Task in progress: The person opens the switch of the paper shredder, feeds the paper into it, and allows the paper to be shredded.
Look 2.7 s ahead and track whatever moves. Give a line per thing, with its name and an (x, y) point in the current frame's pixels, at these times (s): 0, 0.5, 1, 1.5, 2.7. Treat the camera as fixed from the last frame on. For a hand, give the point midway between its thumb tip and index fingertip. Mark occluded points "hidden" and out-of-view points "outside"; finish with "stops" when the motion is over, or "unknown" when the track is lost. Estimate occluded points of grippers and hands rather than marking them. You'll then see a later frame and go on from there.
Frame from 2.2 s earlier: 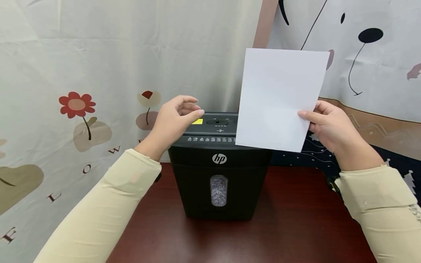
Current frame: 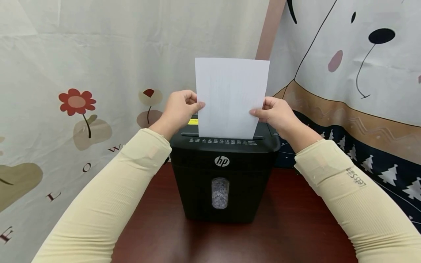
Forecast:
white paper sheet: (230, 100) (226, 106) (226, 109) (225, 115) (224, 129)
left hand: (195, 106) (192, 112) (192, 117) (192, 121) (191, 127)
right hand: (245, 108) (241, 113) (240, 118) (240, 121) (244, 126)

